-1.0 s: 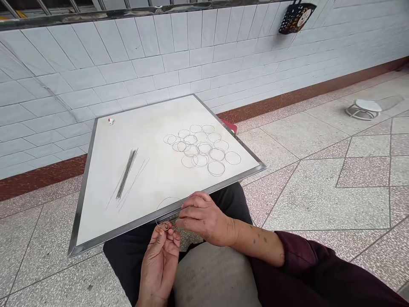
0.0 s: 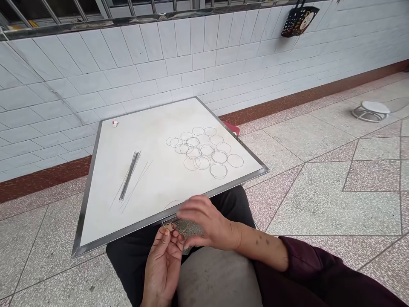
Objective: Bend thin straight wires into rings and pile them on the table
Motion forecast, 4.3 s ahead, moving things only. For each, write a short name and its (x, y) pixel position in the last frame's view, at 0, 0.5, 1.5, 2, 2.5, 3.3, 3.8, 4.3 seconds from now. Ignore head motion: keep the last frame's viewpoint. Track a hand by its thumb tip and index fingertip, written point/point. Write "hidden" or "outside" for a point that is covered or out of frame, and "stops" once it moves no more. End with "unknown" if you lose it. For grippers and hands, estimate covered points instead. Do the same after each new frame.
thin wire ring: (175, 217) (183, 218) (185, 219) (187, 220) (186, 219) (187, 220) (184, 220) (184, 218)
left hand: (171, 229)/(166, 230) (177, 229)/(172, 228) (178, 228)/(179, 228) (179, 230)/(180, 227) (177, 230)/(179, 225) (176, 228)/(176, 227) stops
right hand: (183, 246)/(178, 215) (182, 256)/(183, 192) (183, 249)/(180, 197) (184, 252)/(182, 195) (184, 248)/(186, 192) (184, 253)/(185, 194) (182, 253)/(183, 195) (178, 247)/(186, 193)

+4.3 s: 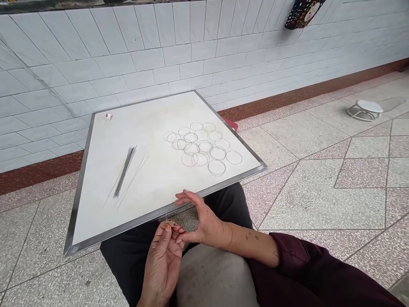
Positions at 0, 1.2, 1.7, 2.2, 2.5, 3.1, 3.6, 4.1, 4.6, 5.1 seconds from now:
thin wire ring: (181, 217) (174, 228) (176, 228) (178, 227) (180, 229) (181, 225) (186, 229) (185, 232) stops
left hand: (171, 226)/(170, 227) (165, 229)/(163, 230) (165, 234)/(162, 238) (168, 234)/(165, 238) (169, 234)/(166, 240) (170, 231)/(168, 231) (173, 234)/(173, 235) (156, 229)/(178, 218) (166, 229)/(178, 220) (171, 235)/(172, 226)
right hand: (175, 248)/(184, 192) (184, 240)/(181, 240) (191, 235)/(186, 240) (193, 241)/(188, 246) (195, 239)/(193, 246) (180, 261)/(175, 201) (186, 256)/(179, 209) (184, 262)/(178, 214) stops

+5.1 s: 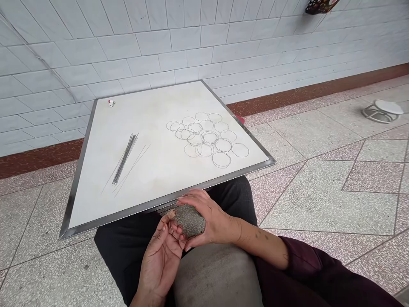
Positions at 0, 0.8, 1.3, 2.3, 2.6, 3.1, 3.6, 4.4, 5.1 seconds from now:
right hand: (184, 251)/(179, 202) (186, 257)/(177, 202) (187, 259)/(180, 196) (186, 261)/(182, 192) (184, 256)/(182, 195) (184, 249)/(183, 199) (183, 247)/(183, 201) (184, 244)/(185, 200) (183, 240)/(186, 197)

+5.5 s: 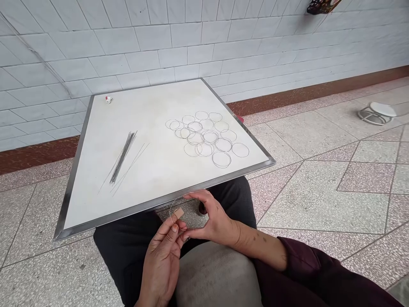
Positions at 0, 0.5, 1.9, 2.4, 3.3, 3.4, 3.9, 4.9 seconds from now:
thin wire ring: (187, 215) (187, 216) (187, 219) (188, 218) (187, 214) (187, 215) (189, 216) (201, 239)
left hand: (176, 225)/(177, 212) (177, 226)/(177, 215) (178, 228)/(176, 226) (178, 227)/(177, 224) (179, 224)/(178, 221) (178, 223)/(177, 221) (180, 225)/(180, 224) (189, 237)/(190, 238)
right hand: (183, 241)/(188, 196) (184, 244)/(188, 195) (188, 249)/(188, 199) (188, 247)/(188, 200) (186, 252)/(191, 190) (184, 249)/(191, 190) (182, 245)/(189, 192) (188, 229)/(185, 231)

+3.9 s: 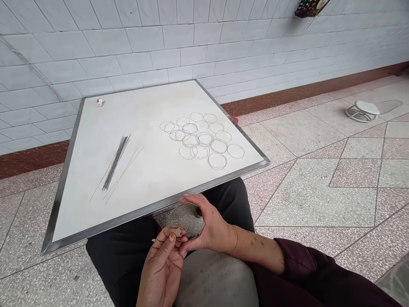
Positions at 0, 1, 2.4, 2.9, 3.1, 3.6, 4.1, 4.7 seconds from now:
thin wire ring: (185, 223) (197, 248) (193, 247) (193, 246) (194, 244) (192, 241) (192, 225) (192, 220)
left hand: (175, 233)/(176, 232) (186, 247)/(187, 247) (184, 244)/(184, 242) (181, 239)/(176, 224) (178, 238)/(175, 223) (177, 234)/(173, 217) (176, 222)/(170, 204) (179, 216)/(175, 199)
right hand: (179, 255)/(184, 198) (184, 239)/(181, 240) (180, 241)/(176, 242) (179, 242)/(178, 240) (180, 243)/(180, 240) (180, 241)/(177, 239) (180, 221)/(178, 222) (183, 217)/(182, 218)

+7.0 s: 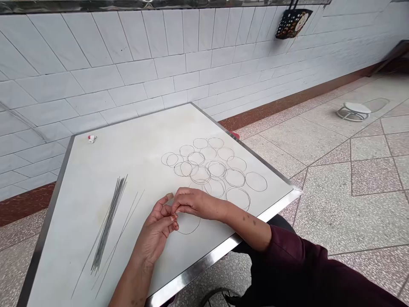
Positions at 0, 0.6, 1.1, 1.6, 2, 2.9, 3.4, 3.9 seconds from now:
thin wire ring: (187, 217) (188, 219) (179, 209) (178, 205) (178, 205) (178, 200) (180, 194) (235, 157)
left hand: (176, 215)/(173, 196) (179, 217)/(175, 198) (171, 209)/(167, 195) (167, 208)/(162, 195) (168, 207)/(164, 196) (168, 205)/(164, 193) (163, 203)/(161, 195) (159, 206)/(158, 196)
right hand: (175, 213)/(175, 216) (176, 215)/(176, 219) (182, 236)/(169, 190) (182, 233)/(172, 185) (181, 232)/(170, 189) (178, 221)/(173, 185) (179, 212)/(178, 177) (229, 156)/(240, 143)

